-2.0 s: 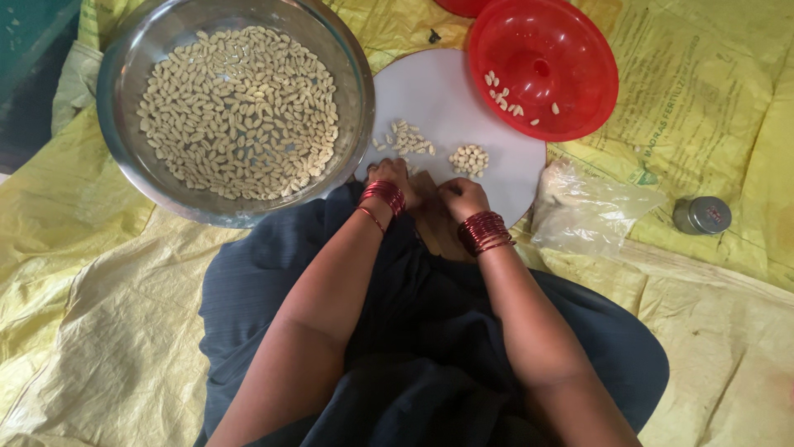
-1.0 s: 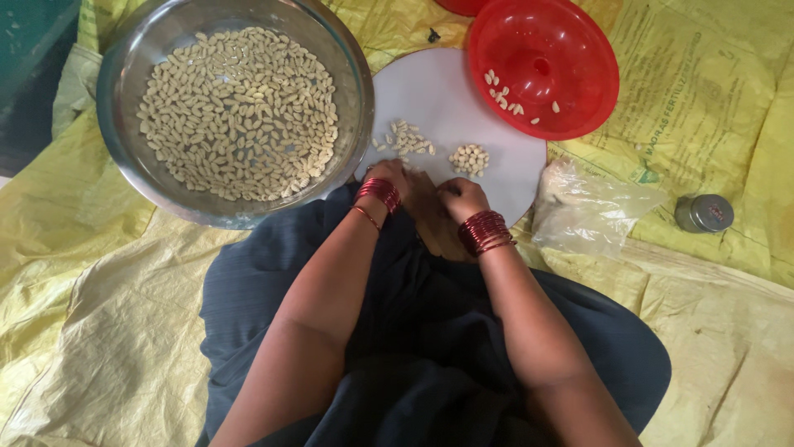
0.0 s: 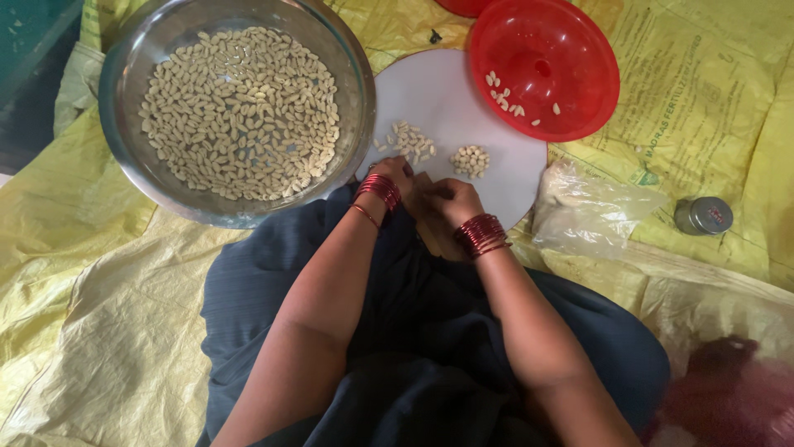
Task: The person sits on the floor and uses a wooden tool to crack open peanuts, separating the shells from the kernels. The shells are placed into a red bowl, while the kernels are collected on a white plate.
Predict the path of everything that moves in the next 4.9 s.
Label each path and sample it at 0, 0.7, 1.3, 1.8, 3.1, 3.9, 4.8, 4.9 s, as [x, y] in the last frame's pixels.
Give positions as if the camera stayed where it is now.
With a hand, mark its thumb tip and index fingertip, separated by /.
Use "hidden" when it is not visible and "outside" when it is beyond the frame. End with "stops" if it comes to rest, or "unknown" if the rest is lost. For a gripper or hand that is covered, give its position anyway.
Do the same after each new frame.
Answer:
left hand: [409, 176]/[408, 173] [418, 183]/[403, 176] [413, 191]/[402, 169] [426, 180]/[399, 173] [400, 190]/[392, 182] [413, 196]/[399, 171] [415, 181]/[398, 171] [413, 179]/[399, 172]
right hand: [428, 198]/[429, 191] [430, 199]/[430, 193] [444, 191]/[443, 187] [441, 193]/[440, 190] [433, 192]/[437, 183] [445, 205]/[448, 191] [446, 198]/[451, 191] [453, 192]/[449, 183]

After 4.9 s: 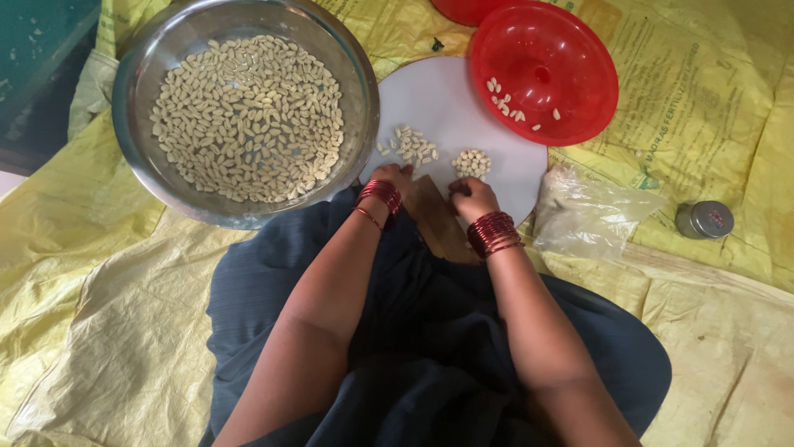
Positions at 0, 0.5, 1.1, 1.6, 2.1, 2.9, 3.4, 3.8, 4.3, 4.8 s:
left hand: [416, 184]/[402, 177] [408, 189]/[400, 182] [420, 189]/[403, 173] [413, 197]/[402, 174] [421, 188]/[400, 173] [421, 151]/[416, 160] [426, 157]/[410, 167] [405, 197]/[397, 188] [407, 191]/[399, 184] [424, 193]/[408, 174]
right hand: [455, 196]/[451, 187] [414, 198]/[422, 192] [431, 230]/[445, 184] [432, 232]/[446, 187] [430, 234]/[444, 187] [429, 235]/[442, 186] [464, 196]/[473, 183] [473, 193]/[478, 182] [439, 204]/[437, 192] [435, 222]/[448, 198]

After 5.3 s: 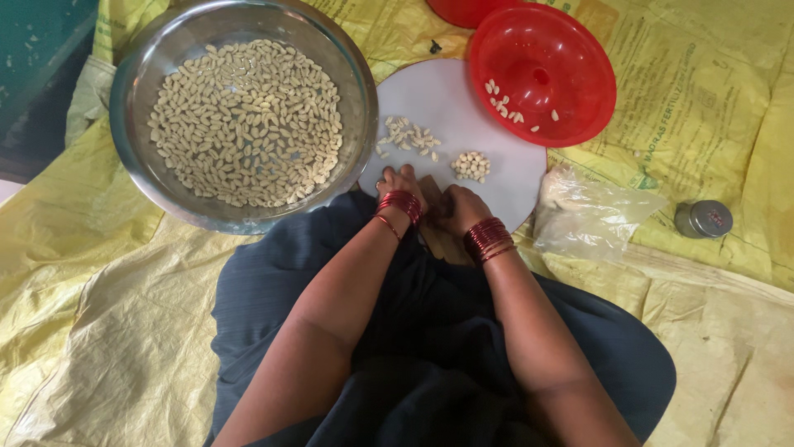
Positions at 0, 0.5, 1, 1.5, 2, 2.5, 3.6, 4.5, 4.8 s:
left hand: [419, 202]/[406, 172] [427, 185]/[405, 170] [409, 157]/[396, 170] [417, 192]/[407, 180] [424, 194]/[403, 181] [422, 194]/[404, 181] [424, 200]/[405, 181] [427, 184]/[409, 175] [423, 180]/[402, 178]
right hand: [430, 223]/[448, 204] [432, 225]/[447, 203] [431, 226]/[447, 206] [472, 190]/[478, 148] [467, 192]/[468, 178] [462, 198]/[460, 188] [441, 199]/[444, 193] stops

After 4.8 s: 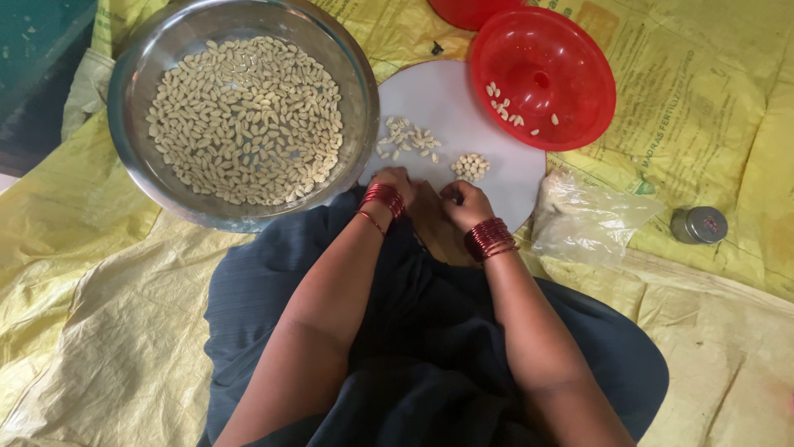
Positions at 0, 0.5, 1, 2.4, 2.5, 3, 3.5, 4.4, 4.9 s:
left hand: [423, 179]/[402, 177] [403, 192]/[401, 181] [405, 198]/[408, 183] [425, 186]/[405, 172] [425, 179]/[403, 171] [414, 187]/[404, 179] [418, 194]/[407, 177] [424, 205]/[408, 168] [427, 188]/[409, 170]
right hand: [444, 200]/[444, 195] [419, 208]/[425, 199] [433, 202]/[432, 181] [435, 229]/[453, 206] [435, 229]/[452, 208] [467, 201]/[475, 192] [470, 197]/[475, 189] [439, 235]/[448, 206] [436, 234]/[448, 205]

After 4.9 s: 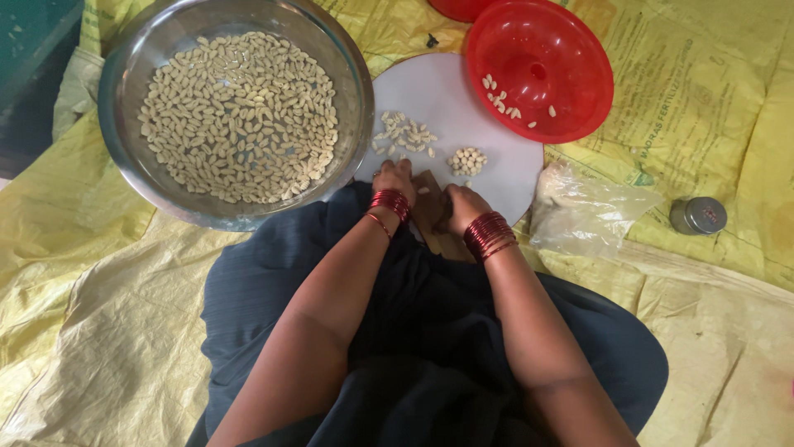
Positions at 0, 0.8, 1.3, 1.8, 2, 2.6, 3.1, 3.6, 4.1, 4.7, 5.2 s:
left hand: [425, 187]/[407, 168] [425, 187]/[402, 167] [416, 178]/[402, 169] [425, 200]/[405, 166] [419, 205]/[404, 170] [426, 173]/[404, 168] [416, 174]/[401, 176] [413, 188]/[407, 173] [415, 197]/[408, 179] [423, 203]/[407, 179] [422, 202]/[406, 179]
right hand: [435, 233]/[447, 203] [470, 191]/[475, 180] [433, 200]/[429, 190] [433, 236]/[444, 213] [434, 236]/[446, 215] [433, 241]/[447, 221] [433, 241]/[447, 221] [445, 219]/[451, 208] [466, 194]/[463, 164] [463, 192]/[469, 180] [462, 193]/[471, 181]

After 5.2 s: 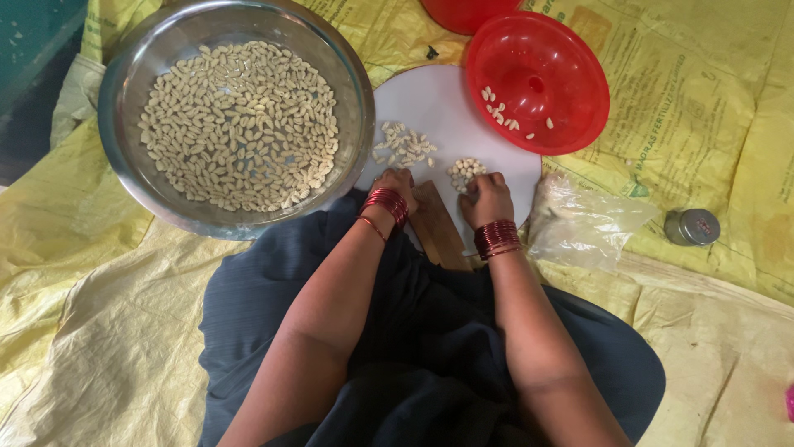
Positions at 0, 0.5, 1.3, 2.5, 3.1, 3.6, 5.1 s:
left hand: [422, 207]/[406, 184] [421, 206]/[405, 183] [421, 187]/[406, 177] [422, 206]/[407, 175] [426, 204]/[411, 177] [428, 196]/[406, 179] [425, 203]/[402, 172]
right hand: [463, 199]/[471, 187] [448, 197]/[449, 189] [440, 211]/[440, 199] [450, 200]/[446, 195] [451, 200]/[445, 198] [452, 202]/[446, 200] [435, 235]/[446, 212]

